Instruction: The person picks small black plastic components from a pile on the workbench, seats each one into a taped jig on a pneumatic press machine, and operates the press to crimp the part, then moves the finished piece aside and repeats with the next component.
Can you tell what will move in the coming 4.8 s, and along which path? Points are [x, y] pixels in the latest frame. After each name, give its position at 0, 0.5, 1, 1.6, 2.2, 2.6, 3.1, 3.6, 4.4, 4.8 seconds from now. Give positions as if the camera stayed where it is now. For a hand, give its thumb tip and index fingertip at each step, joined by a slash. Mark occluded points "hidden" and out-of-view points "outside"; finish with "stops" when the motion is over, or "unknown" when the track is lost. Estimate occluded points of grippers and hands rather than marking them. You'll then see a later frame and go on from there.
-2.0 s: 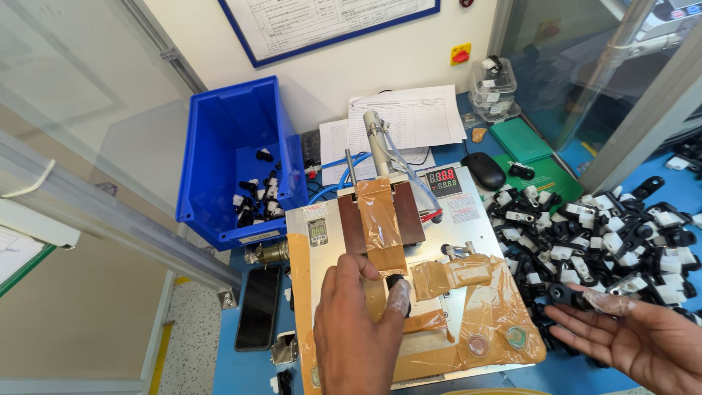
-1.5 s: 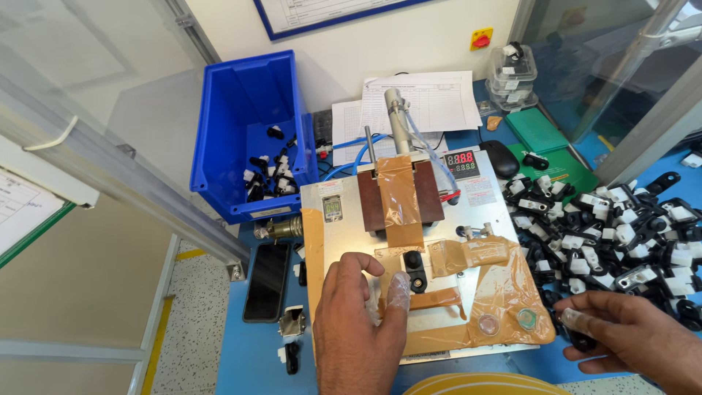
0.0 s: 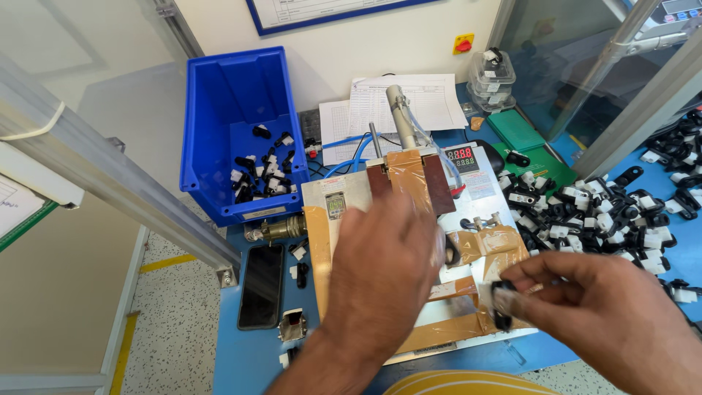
black and white plastic component: [448, 250] [320, 298] [260, 146] hidden hidden hidden hidden hidden hidden hidden
black and white plastic component: [499, 304] [430, 263] stops
black and white plastic component: hidden hidden hidden hidden hidden hidden hidden [549, 258] [581, 306] [575, 290]
left hand: [430, 246]/[424, 228] [316, 291]/[301, 274] [265, 162]/[249, 150] [401, 269]/[381, 241] [434, 256]/[407, 239] [427, 257]/[398, 241] [426, 256]/[397, 244] [425, 258]/[401, 241] [434, 272]/[413, 265] [420, 276]/[399, 269]
right hand: [501, 302]/[513, 284] [429, 258]/[436, 245] [553, 302]/[572, 302] [544, 307]/[556, 314] [526, 304]/[553, 308] [527, 308]/[549, 312] [565, 294]/[571, 295] [540, 270]/[541, 250] [574, 289]/[560, 287] [538, 307]/[566, 293]

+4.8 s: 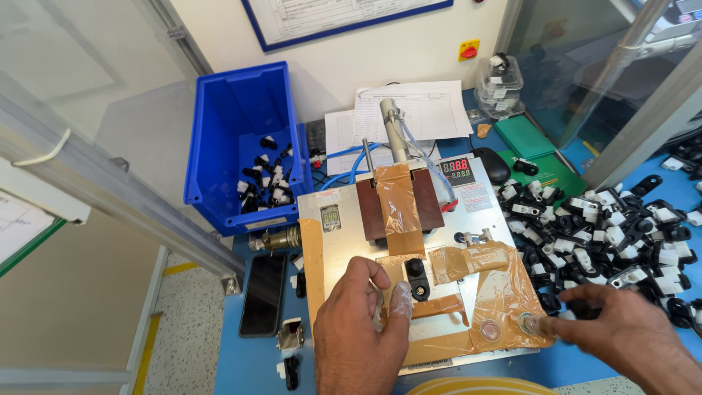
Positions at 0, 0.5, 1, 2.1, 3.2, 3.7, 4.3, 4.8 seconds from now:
black and white plastic component: [581, 308] [567, 349] [502, 332] [421, 280] stops
left hand: [404, 293]/[383, 286] [420, 285]/[409, 263] [421, 278]/[415, 261] [230, 157]/[211, 144] [426, 284]/[403, 250] [426, 276]/[389, 266] [416, 270]/[381, 268] [418, 271]/[380, 267]
right hand: [542, 324]/[575, 310] [580, 348]/[573, 325] [509, 336]/[520, 319] [541, 319]/[566, 313] [535, 323]/[565, 332] [547, 324]/[560, 328] [580, 330]/[596, 321] [542, 331]/[534, 313]

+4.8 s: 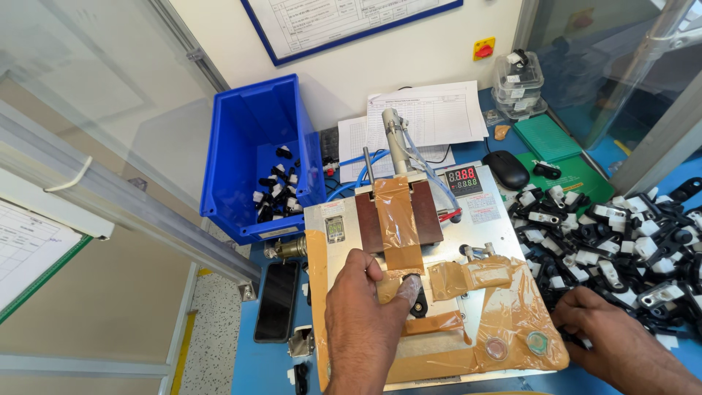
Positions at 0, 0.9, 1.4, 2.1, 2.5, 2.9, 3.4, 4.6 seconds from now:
black and white plastic component: [417, 297] [417, 297] [417, 297] [417, 297] [419, 301] [312, 293] [279, 183] hidden
black and white plastic component: [573, 334] [619, 349] [592, 331] [573, 339] [482, 320] [416, 295] stops
left hand: [417, 285]/[378, 281] [420, 288]/[410, 272] [420, 295]/[412, 280] [420, 293]/[413, 280] [401, 289]/[406, 275] [309, 293]/[298, 279] [251, 156]/[249, 152] [426, 308]/[417, 290]
right hand: [565, 347]/[557, 327] [604, 319]/[601, 323] [550, 344]/[582, 331] [575, 340]/[588, 314] [495, 323]/[510, 308] [419, 290]/[437, 278] [454, 292]/[472, 287] [566, 338]/[586, 347]

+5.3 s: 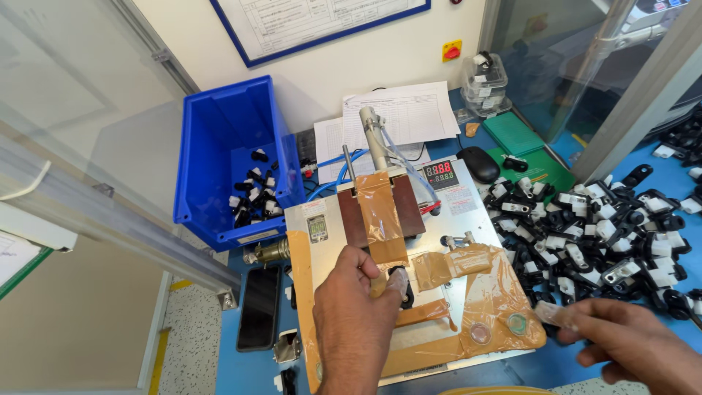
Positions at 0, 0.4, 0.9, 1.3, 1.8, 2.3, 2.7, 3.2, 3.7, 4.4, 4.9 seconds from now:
black and white plastic component: [403, 287] [403, 287] [403, 287] [403, 287] [403, 287] [403, 287] [403, 287] [403, 287] [410, 292] [286, 285] hidden
black and white plastic component: hidden [560, 327] [566, 313] [569, 314] [559, 317] [566, 319] [569, 315] [562, 340] [490, 328] [406, 286] [407, 287]
left hand: [405, 274]/[372, 278] [403, 277]/[370, 287] [403, 278]/[370, 277] [405, 277]/[372, 277] [403, 278]/[377, 271] [403, 284]/[396, 278] [406, 288]/[397, 282] [407, 289]/[398, 276] [409, 282]/[401, 270] [280, 276]/[272, 265] [231, 207]/[211, 189]
right hand: [558, 319]/[573, 328] [584, 353]/[590, 324] [565, 331]/[562, 300] [567, 315]/[563, 297] [545, 326]/[549, 313] [534, 329]/[564, 323] [536, 324]/[570, 320] [560, 334]/[559, 319] [494, 335]/[510, 317] [405, 279]/[421, 268] [548, 331]/[580, 320]

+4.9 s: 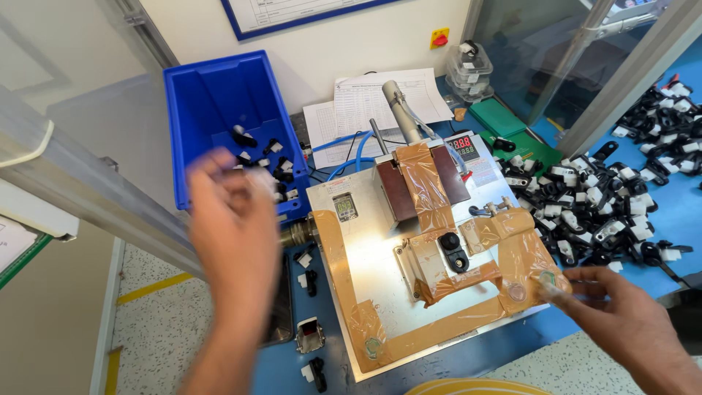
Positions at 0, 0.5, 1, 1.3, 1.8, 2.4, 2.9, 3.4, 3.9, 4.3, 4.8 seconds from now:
black and white plastic component: hidden hidden hidden hidden hidden [569, 292] [572, 294] [569, 279] [555, 276] [582, 261] [550, 283]
left hand: [263, 183]/[235, 164] [412, 297]/[400, 268] [447, 239]/[417, 233] [442, 241]/[412, 239] [442, 245]/[414, 255] [442, 246]/[425, 257] [444, 246]/[422, 250] [450, 247]/[436, 242] [451, 255]/[434, 243] [450, 255]/[435, 241] [446, 268]/[435, 241]
right hand: [553, 289]/[574, 277] [553, 278]/[564, 292] [535, 282]/[558, 289] [533, 281]/[552, 288] [551, 272]/[564, 278] [565, 309]/[583, 286] [577, 285]/[561, 276] [559, 273]/[555, 265] [532, 283]/[548, 281] [550, 276]/[574, 250] [557, 284]/[556, 265]

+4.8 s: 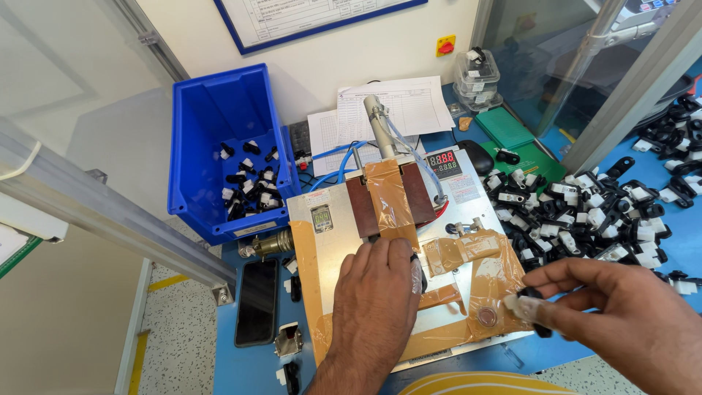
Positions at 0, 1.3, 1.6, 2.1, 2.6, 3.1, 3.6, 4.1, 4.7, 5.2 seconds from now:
black and white plastic component: [420, 274] [243, 160] hidden hidden hidden hidden hidden hidden hidden hidden
black and white plastic component: [533, 311] [423, 268] [524, 376] [531, 382] [422, 273] [415, 273] stops
left hand: [413, 288]/[403, 259] [241, 157]/[230, 155] [259, 214]/[219, 191] [357, 349]/[324, 342] [359, 355]/[328, 345] [357, 351]/[318, 340] [327, 318]/[292, 309] [324, 321]/[288, 311] [333, 337]/[291, 324] [378, 304]/[335, 299]
right hand: [538, 312]/[543, 291] [429, 269]/[451, 253] [516, 372]/[514, 310] [524, 374]/[517, 317] [430, 272]/[443, 260] [415, 267]/[428, 253] [410, 268]/[424, 253] [543, 309]/[571, 299] [548, 303]/[559, 314] [528, 307]/[552, 314]

